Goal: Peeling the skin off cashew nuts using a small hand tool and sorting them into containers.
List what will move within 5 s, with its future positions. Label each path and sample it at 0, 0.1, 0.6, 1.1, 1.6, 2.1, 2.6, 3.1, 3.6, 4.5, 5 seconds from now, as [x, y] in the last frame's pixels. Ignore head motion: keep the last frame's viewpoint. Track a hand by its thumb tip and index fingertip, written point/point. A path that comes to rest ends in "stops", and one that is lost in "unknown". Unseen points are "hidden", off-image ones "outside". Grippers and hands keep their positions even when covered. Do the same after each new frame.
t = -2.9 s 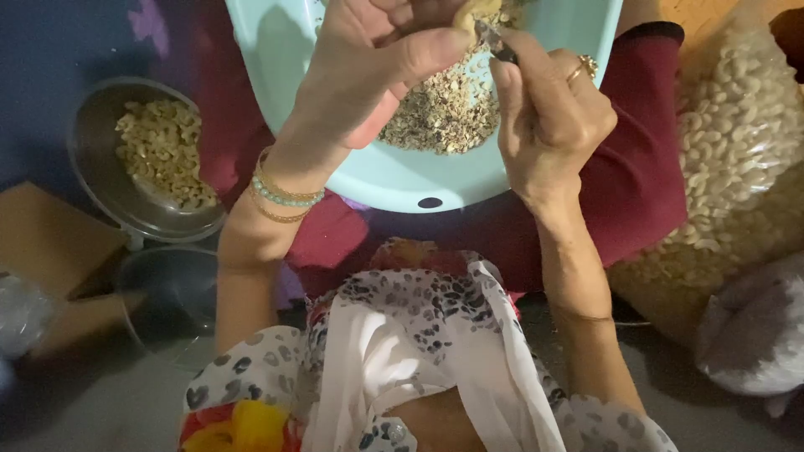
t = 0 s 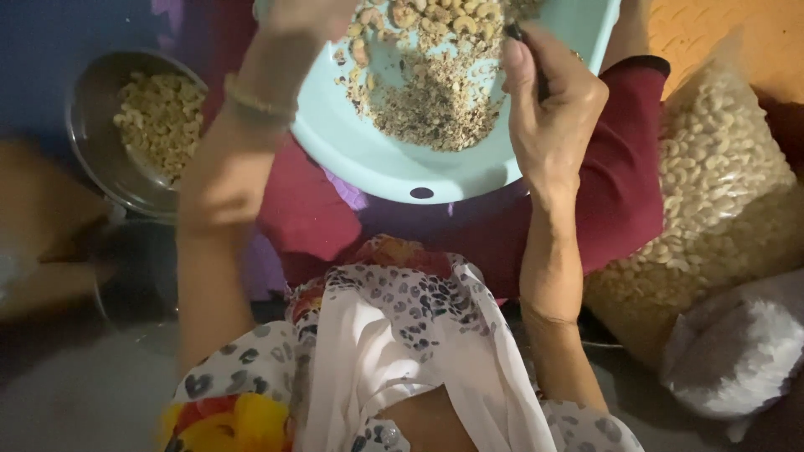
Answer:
small black-handled peeling knife: [514, 31] [527, 26] [557, 39] [509, 58] [501, 61] [503, 61] [520, 45] [500, 62] [521, 40] [520, 39] [546, 47]
cashew nut: hidden hidden [508, 30] [486, 22] [480, 29] [483, 31] [492, 34] [476, 30] [498, 40] [491, 36] [506, 54]
left hand: outside/[369, 26] outside [491, 54]/[503, 7] [484, 34]/[475, 11] [481, 37]/[476, 21] [482, 36]/[480, 31] [481, 45]/[481, 41] [477, 37]/[478, 34] [480, 53]/[474, 41] [473, 50]/[471, 43] [492, 79]/[497, 45]
right hand: [505, 46]/[504, 24] [510, 47]/[518, 12] [516, 53]/[539, 14] [505, 67]/[514, 38] [499, 70]/[502, 46] [502, 69]/[509, 43] [518, 58]/[514, 30] [501, 73]/[500, 49] [513, 55]/[516, 29] [517, 50]/[507, 30] [516, 67]/[520, 34]

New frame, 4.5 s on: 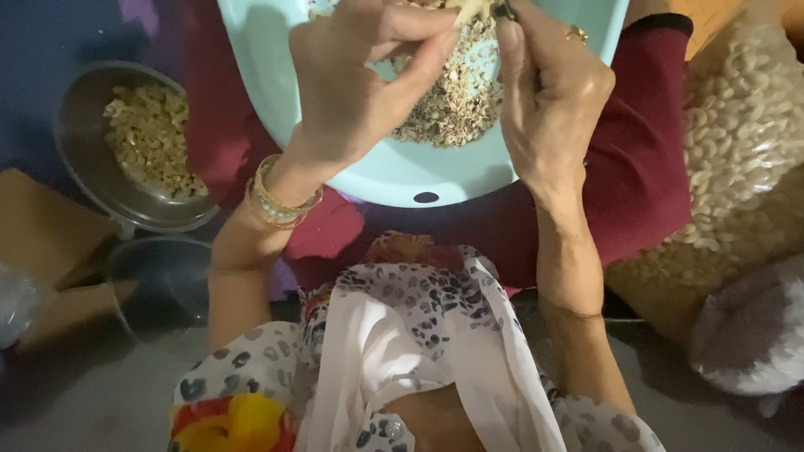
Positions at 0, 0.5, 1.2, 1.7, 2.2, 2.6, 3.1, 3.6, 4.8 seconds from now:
small black-handled peeling knife: [504, 11] [530, 17] [493, 44] [509, 18] [521, 28] [486, 46] [490, 40] [549, 36] [557, 8]
cashew nut: [469, 11] [487, 30] [457, 13] [463, 12] [453, 15] [448, 21] [444, 23] [399, 53] hidden
left hand: [452, 29]/[446, 21] [473, 58]/[475, 21] [456, 30]/[453, 21] [452, 39]/[448, 37] [430, 15]/[447, 3] [428, 20]/[446, 16] [423, 32]/[450, 10] [376, 100]/[395, 97] unknown
right hand: [500, 25]/[490, 3] [499, 43]/[502, 6] [492, 51]/[496, 25] [506, 29]/outside [513, 44]/[497, 20] [483, 61]/[475, 39] [493, 44]/[503, 20] [540, 45]/[553, 8] [549, 35]/outside

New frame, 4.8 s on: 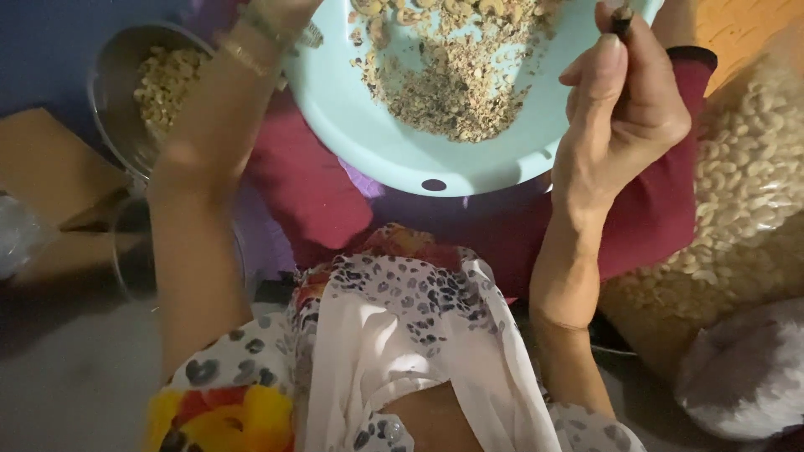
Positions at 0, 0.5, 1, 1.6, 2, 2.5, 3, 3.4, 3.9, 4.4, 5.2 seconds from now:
small black-handled peeling knife: [621, 21] [614, 22] [547, 39] [554, 63] [544, 74] [547, 65] [568, 46] [550, 60] [545, 58] [587, 28] [576, 23]
right hand: [608, 49]/[617, 3] [604, 46]/[606, 5] [540, 59]/[545, 26] [553, 80]/[539, 54] [543, 87]/[529, 68] [542, 72]/[535, 54] [559, 52]/[579, 28] [546, 73]/[547, 43] [544, 62]/[556, 39] [575, 39]/[590, 13] [568, 34]/[586, 6]

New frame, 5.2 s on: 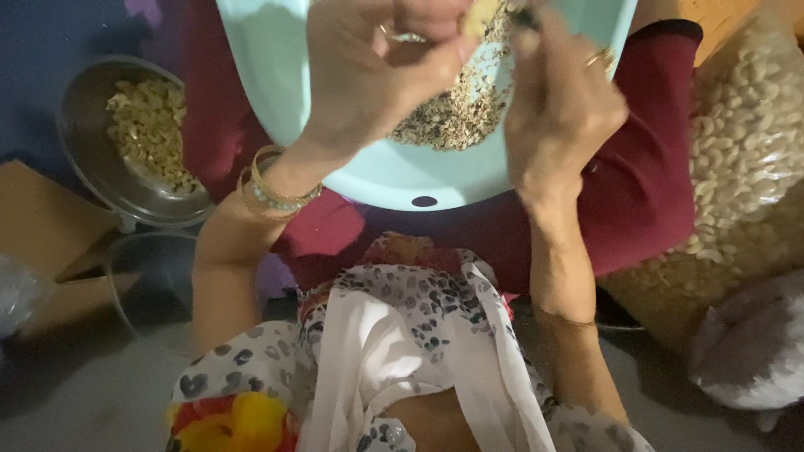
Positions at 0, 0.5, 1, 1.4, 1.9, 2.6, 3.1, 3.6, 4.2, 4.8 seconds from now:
small black-handled peeling knife: [524, 19] [503, 49] [505, 37] [499, 24] [501, 42] [579, 30] [562, 23] [550, 36] [498, 60] [514, 64]
cashew nut: [479, 18] [470, 18] [465, 19] [464, 15] [464, 17] [479, 36] [499, 47] [490, 37] [474, 29] [476, 34]
left hand: [467, 47]/[462, 19] [462, 43]/[461, 45] [450, 30]/[466, 19] [432, 17]/[442, 13] [435, 28]/[454, 11] [448, 48]/[476, 14] [483, 77]/[489, 54] [469, 60]/[484, 30] [466, 64]/[478, 40] [469, 64]/[476, 40]
right hand: [518, 30]/[530, 1] [504, 61]/[496, 43] [507, 39]/[520, 17] [507, 28]/[512, 2] [495, 53]/[501, 26] [535, 34]/outside [526, 54]/[513, 45] [506, 64]/[511, 48] [500, 74]/[492, 54] [509, 71]/[499, 60]

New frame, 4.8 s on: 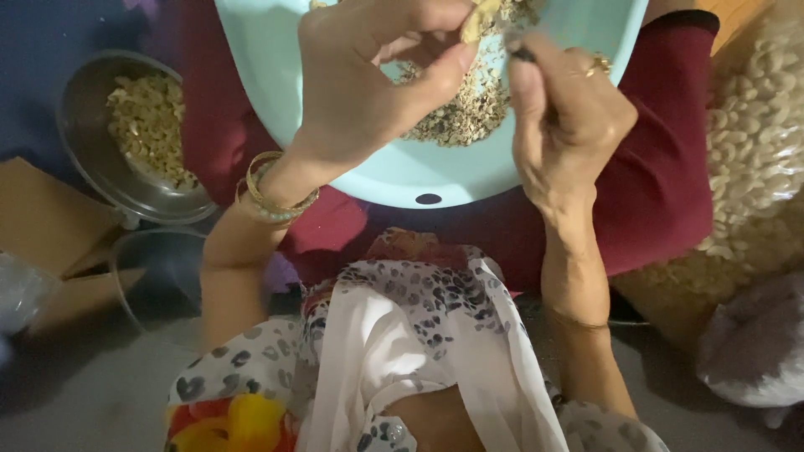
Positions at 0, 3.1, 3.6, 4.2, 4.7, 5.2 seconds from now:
small black-handled peeling knife: [520, 50] [506, 46] [503, 50] [514, 45] [520, 44] [514, 27]
cashew nut: hidden [474, 5] [478, 14] [485, 27] [487, 28] [482, 19]
left hand: [472, 51]/[478, 25] outside [455, 18]/[471, 8] [463, 25]/[481, 23] [465, 34]/[484, 31] [461, 14]/[474, 23]
right hand: [514, 58]/[505, 46] [501, 59]/[495, 40] [502, 59]/[495, 44] [511, 57]/[498, 50] [514, 47]/[521, 28] [517, 30]/[527, 5]

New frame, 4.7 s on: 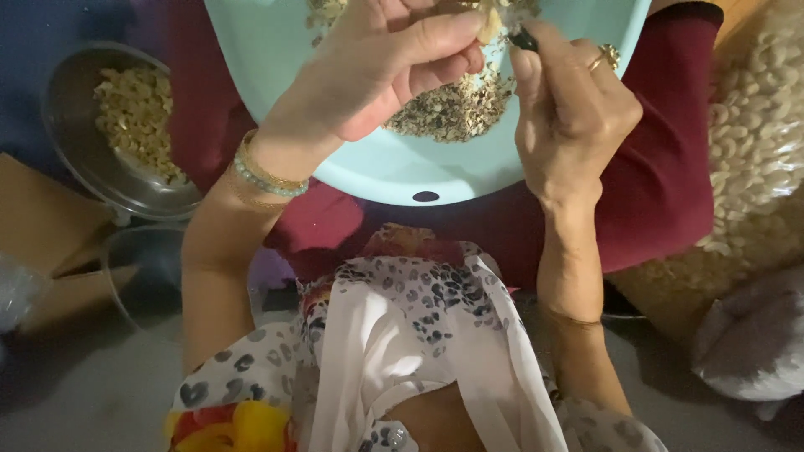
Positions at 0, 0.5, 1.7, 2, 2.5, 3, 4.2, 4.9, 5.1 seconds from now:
small black-handled peeling knife: [521, 39] [516, 20] [540, 2] [514, 23] [512, 36] [519, 27] [494, 53] [505, 37] [547, 27]
cashew nut: [489, 23] [483, 13] [464, 16] [473, 19] [468, 33] [447, 9] [461, 16] stops
left hand: [465, 28]/[485, 25] [462, 7]/[475, 17] [437, 30]/[464, 12] [449, 28]/[472, 6] [458, 50]/[451, 13] [451, 17]/[438, 12] [453, 35]/[453, 38] [452, 31]/[424, 54] [446, 45]/[429, 52]
right hand: [516, 42]/[523, 22] [518, 23]/outside outside [509, 35]/[505, 13] [508, 49]/[500, 30] [514, 51]/[510, 15] [493, 63]/[491, 45] [500, 49]/[509, 21] [542, 40]/[540, 7]

